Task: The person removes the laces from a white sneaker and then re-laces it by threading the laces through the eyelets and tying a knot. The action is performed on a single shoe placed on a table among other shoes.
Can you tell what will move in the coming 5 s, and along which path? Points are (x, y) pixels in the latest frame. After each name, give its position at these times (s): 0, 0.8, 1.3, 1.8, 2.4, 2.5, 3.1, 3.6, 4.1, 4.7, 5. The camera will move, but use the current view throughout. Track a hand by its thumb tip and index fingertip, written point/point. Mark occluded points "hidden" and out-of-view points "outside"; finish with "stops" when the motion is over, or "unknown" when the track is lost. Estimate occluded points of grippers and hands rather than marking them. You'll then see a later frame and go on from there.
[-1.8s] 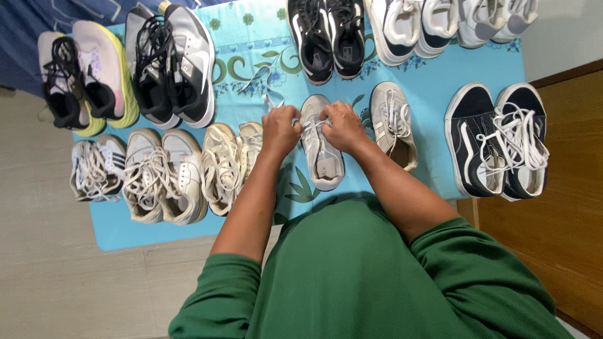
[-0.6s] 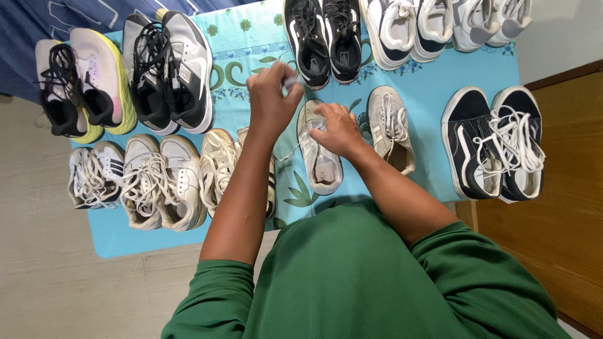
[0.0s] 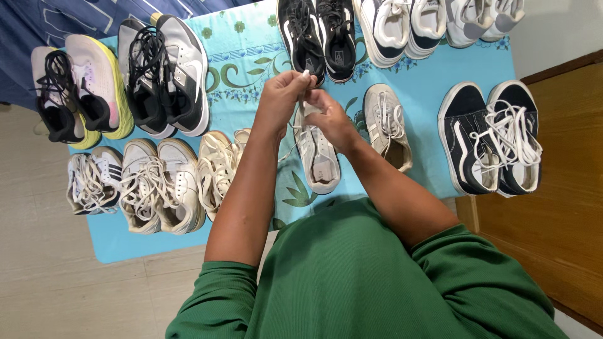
pale grey flat shoelace: (302, 102) (302, 111) (310, 114) (312, 119) (305, 122) (305, 120) (316, 125) (318, 124) (319, 124) (319, 125) (326, 132)
left hand: (306, 72)/(312, 81) (266, 100)/(252, 87) (310, 110)/(311, 108) (321, 119)/(319, 114) (308, 120)/(306, 123) (310, 120)/(308, 123) (318, 129)/(314, 129) (317, 128)/(315, 129) (322, 128)/(316, 128) (319, 138)/(312, 128) (319, 139)/(311, 127)
right hand: (307, 118)/(302, 98) (340, 110)/(336, 103) (333, 114)/(332, 105) (327, 115)/(328, 106) (321, 153)/(329, 122) (320, 150)/(328, 122) (330, 130)/(329, 123) (329, 131)/(328, 124) (327, 124)/(329, 123) (331, 127)/(331, 119) (345, 140)/(349, 139)

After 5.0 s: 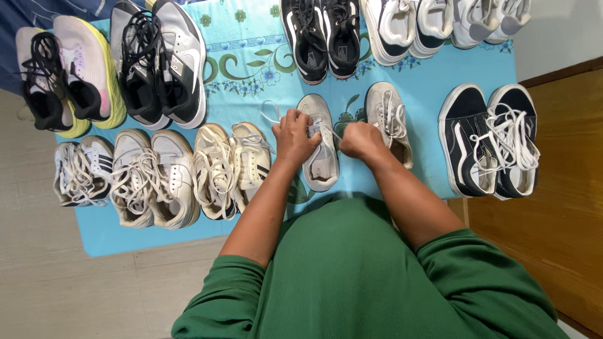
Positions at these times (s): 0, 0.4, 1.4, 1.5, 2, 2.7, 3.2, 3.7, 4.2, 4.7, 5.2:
left hand: (319, 136)/(310, 124) (319, 137)/(310, 123) (311, 135)/(301, 113) (306, 135)/(297, 112) (316, 138)/(292, 108) (297, 119)/(300, 115) (304, 128)/(309, 116) (311, 125)/(314, 120) (314, 129)/(315, 119) (316, 129)/(313, 114) (315, 123)/(314, 121)
right hand: (345, 138)/(348, 136) (330, 128)/(335, 125) (341, 134)/(344, 129) (331, 127)/(333, 121) (349, 142)/(351, 141) (339, 127)/(339, 121) (343, 128)/(343, 128) (333, 125)/(329, 119) (329, 122)/(328, 119) (332, 116)/(338, 125) (324, 122)/(326, 120)

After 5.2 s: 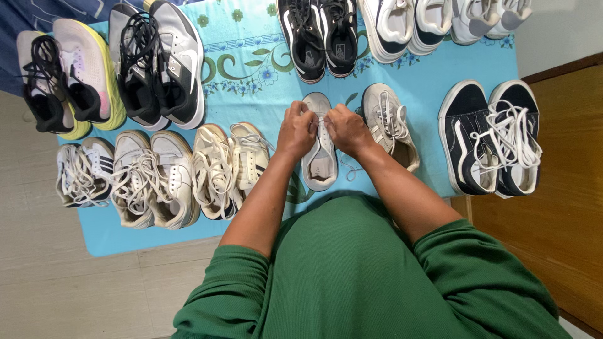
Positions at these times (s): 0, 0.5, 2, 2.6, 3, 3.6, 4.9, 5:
pale grey flat shoelace: (320, 122) (322, 121) (321, 121) (317, 128) (324, 129) (336, 126) (362, 80) (365, 78)
left hand: (316, 123)/(314, 121) (311, 124)/(315, 116) (313, 128)/(313, 117) (305, 143)/(300, 123) (319, 146)/(318, 138) (315, 145)/(310, 135) (299, 119)/(294, 127) (301, 120)/(294, 123)
right hand: (325, 123)/(328, 120) (329, 115)/(335, 121) (330, 119)/(336, 126) (330, 128)/(336, 130) (329, 132)/(334, 131) (345, 127)/(341, 123) (442, 45)/(439, 43) (448, 40)/(443, 38)

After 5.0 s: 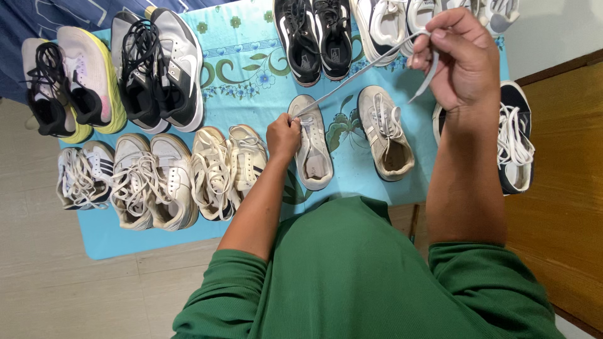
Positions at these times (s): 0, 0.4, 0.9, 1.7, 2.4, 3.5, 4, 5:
pale grey flat shoelace: (358, 73) (347, 79) (325, 95) (312, 103) (304, 125) stops
left hand: (298, 117)/(291, 121) (342, 98)/(338, 83) (321, 87)/(322, 97) (305, 95)/(307, 105) (297, 136)/(300, 127) (296, 128)/(294, 132) stops
right hand: (433, 31)/(428, 29) (373, 61)/(354, 42) (331, 94)/(321, 77) (312, 101)/(307, 95) (307, 130)/(308, 128) (308, 138)/(308, 127) (309, 148)/(309, 122) (311, 146)/(313, 127)

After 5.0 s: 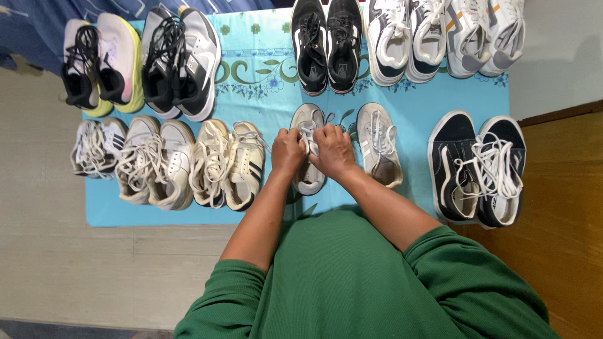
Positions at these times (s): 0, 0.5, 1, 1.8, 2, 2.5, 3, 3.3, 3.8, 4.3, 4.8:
light grey-white sneaker: (308, 149) (325, 144) (323, 147) stops
left hand: (302, 140)/(298, 137) (265, 138)/(259, 130) (304, 137)/(305, 134) (303, 137)/(304, 133) (308, 134)/(310, 130) (278, 135)/(276, 135) (308, 136)/(307, 133) (303, 142)/(299, 134) (306, 139)/(304, 140) (295, 163)/(293, 157) (285, 109)/(280, 109)
right hand: (311, 156)/(316, 137) (332, 146)/(341, 142) (332, 147)/(339, 143) (332, 147)/(340, 143) (331, 147)/(338, 142) (333, 147)/(340, 143) (332, 147)/(339, 139) stops

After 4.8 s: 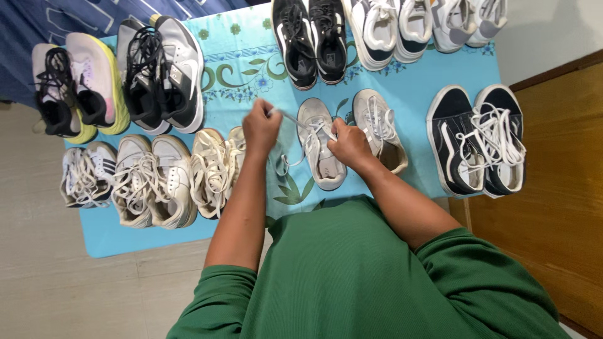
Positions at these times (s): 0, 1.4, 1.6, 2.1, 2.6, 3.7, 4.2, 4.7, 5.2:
pale grey flat shoelace: (296, 123) (293, 102) (297, 102) (303, 119) (309, 124) (321, 130) stops
left hand: (275, 111)/(270, 112) (278, 96)/(282, 68) (278, 98)/(283, 70) (311, 114)/(313, 100) (310, 121)/(309, 121) (320, 133)/(315, 134) (319, 132)/(316, 134) (319, 132)/(317, 134) (323, 145)/(317, 131)
right hand: (330, 141)/(335, 130) (301, 112)/(301, 99) (303, 108)/(305, 101) (310, 119)/(312, 111) (312, 121)/(317, 111) (335, 139)/(329, 132) (335, 141)/(326, 133) (332, 143)/(325, 134) (331, 129)/(333, 133)

